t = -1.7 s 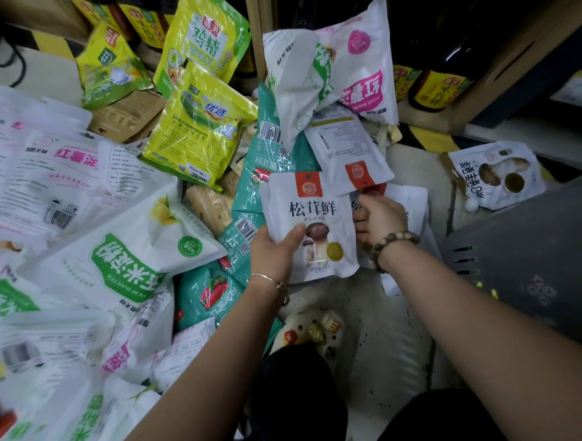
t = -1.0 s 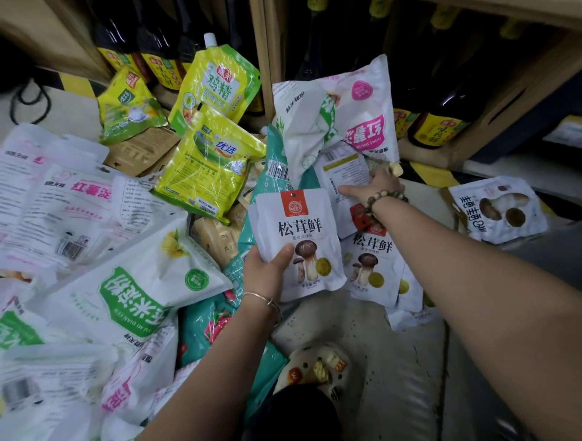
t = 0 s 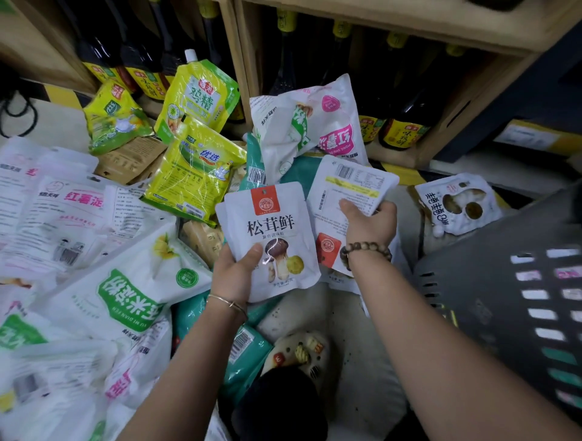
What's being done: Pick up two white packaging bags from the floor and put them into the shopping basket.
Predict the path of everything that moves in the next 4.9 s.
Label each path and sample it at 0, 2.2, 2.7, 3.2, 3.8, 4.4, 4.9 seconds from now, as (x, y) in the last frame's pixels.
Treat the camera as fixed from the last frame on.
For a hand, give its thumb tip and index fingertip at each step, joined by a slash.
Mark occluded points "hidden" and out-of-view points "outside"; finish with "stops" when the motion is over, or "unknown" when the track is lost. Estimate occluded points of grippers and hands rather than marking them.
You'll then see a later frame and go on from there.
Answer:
white mushroom seasoning pouch: (271, 241) hidden hidden outside outside outside hidden
white mushroom seasoning pouch: (346, 214) hidden hidden outside outside hidden hidden

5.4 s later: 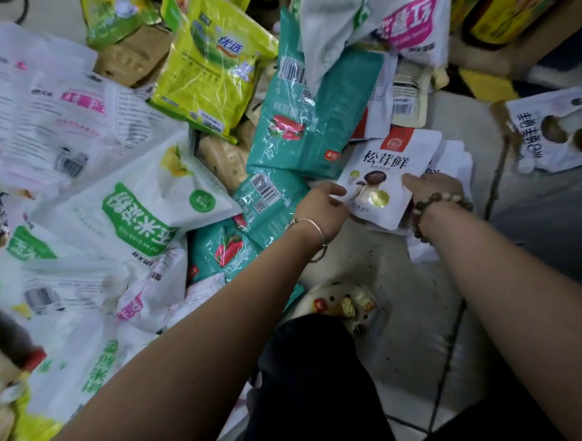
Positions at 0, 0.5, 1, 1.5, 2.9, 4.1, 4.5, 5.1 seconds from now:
white mushroom seasoning pouch: (384, 175) (415, 164) (347, 191) (336, 192) (331, 196) hidden hidden hidden
white mushroom seasoning pouch: (441, 168) (431, 175) (421, 183) (440, 167) (338, 194) outside hidden hidden
white mushroom seasoning pouch: (436, 232) (436, 232) (436, 232) (436, 232) (409, 206) hidden hidden hidden
left hand: (342, 204)/(344, 190) (370, 183)/(364, 195) (340, 199)/(335, 193) (332, 199)/(327, 192) (329, 192)/(325, 192) unknown
right hand: (409, 169)/(408, 177) (437, 162)/(431, 150) (423, 192)/(449, 185) (458, 159)/(473, 157) (401, 201)/(433, 197) unknown

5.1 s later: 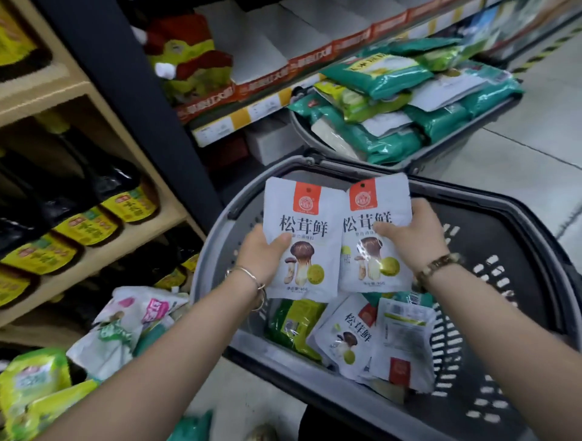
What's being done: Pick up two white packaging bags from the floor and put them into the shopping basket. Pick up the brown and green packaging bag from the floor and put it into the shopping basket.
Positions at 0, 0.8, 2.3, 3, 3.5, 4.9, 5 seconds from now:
white mushroom seasoning pouch: (301, 241) (312, 288) hidden hidden hidden hidden hidden
white mushroom seasoning pouch: (304, 239) (320, 292) (311, 296) stops
white mushroom seasoning pouch: (376, 234) (361, 307) (349, 309) stops
brown and cream spouted pouch: (264, 260) (264, 260) (264, 260) (264, 260) (264, 260) (213, 386) (208, 403)
left hand: (285, 232)/(291, 230) (314, 286)/(305, 279) (181, 275)/(164, 252) (133, 434)/(112, 420) (190, 396)/(178, 385) (170, 389)/(162, 384) (164, 401)/(169, 390)
right hand: (374, 221)/(387, 211) (362, 305)/(375, 304) (227, 245)/(231, 208) (191, 372)/(198, 350) (237, 308)/(243, 293) (191, 354)/(186, 361) (185, 362)/(179, 369)

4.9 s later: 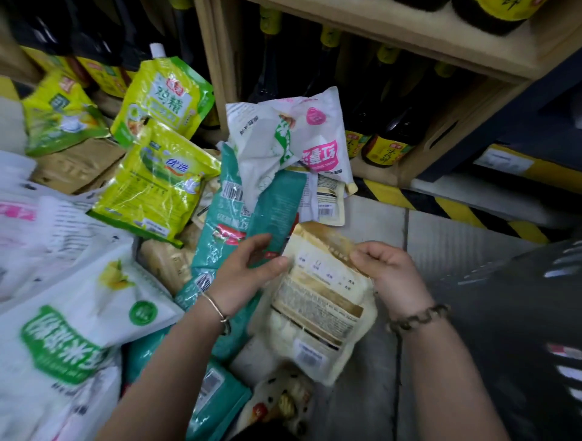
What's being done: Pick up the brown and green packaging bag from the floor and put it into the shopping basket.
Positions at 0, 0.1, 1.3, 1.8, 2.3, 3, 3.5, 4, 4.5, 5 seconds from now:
brown and cream spouted pouch: (318, 303) (305, 317) (193, 313) (189, 312) (216, 318) hidden outside outside (507, 406) (488, 399)
teal starch bag: (250, 214) (250, 214) (247, 218) (287, 267) (361, 296) hidden hidden outside outside outside
left hand: (292, 263)/(278, 244) (292, 278)/(286, 261) (189, 310)/(188, 302) (186, 309)/(187, 298) (201, 308)/(205, 294) unknown
right hand: (344, 252)/(342, 259) (334, 255)/(331, 260) (252, 219)/(269, 226) (305, 244)/(302, 246) (382, 266)/(383, 273) unknown

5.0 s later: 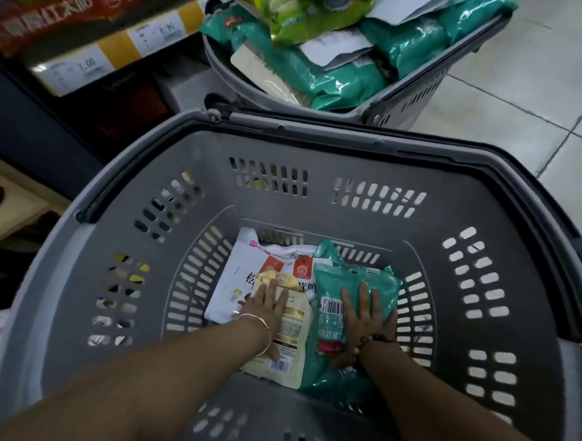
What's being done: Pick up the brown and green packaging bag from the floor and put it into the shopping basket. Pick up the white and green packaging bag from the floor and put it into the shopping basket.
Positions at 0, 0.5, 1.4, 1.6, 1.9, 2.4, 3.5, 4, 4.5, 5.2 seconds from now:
white and green corn starch bag: outside outside outside outside outside outside outside outside outside (177, 253)
teal starch bag: outside outside outside outside outside outside outside outside outside (359, 238)
left hand: (276, 352)/(283, 284) (284, 313)/(286, 270) outside outside outside outside outside outside unknown
right hand: (330, 365)/(349, 284) (327, 357)/(349, 282) outside outside outside outside outside outside unknown

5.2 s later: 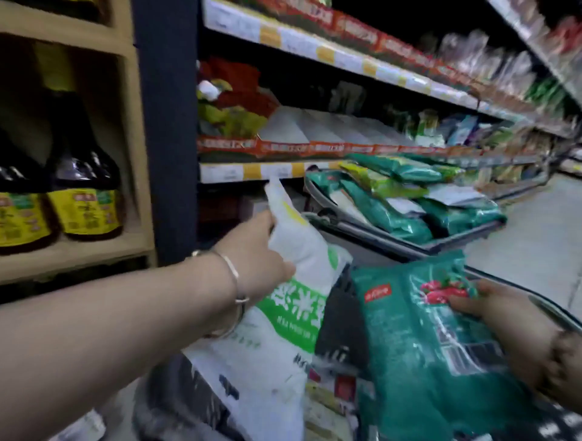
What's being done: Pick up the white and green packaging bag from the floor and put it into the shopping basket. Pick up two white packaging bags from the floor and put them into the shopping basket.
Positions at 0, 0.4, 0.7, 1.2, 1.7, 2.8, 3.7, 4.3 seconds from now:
white and green corn starch bag: (282, 314) (297, 393) (285, 394) (269, 396) (269, 396) (269, 396) hidden hidden
teal starch bag: (436, 350) (383, 416) (373, 410) (355, 401) (355, 401) (355, 401) hidden hidden
gray plastic shopping basket: (336, 350) (336, 350) (336, 350) (336, 350) (346, 345) (198, 336) outside hidden
left hand: (296, 259)/(300, 234) (308, 338)/(295, 335) unknown
right hand: (430, 307)/(421, 301) (392, 378)/(387, 375) unknown

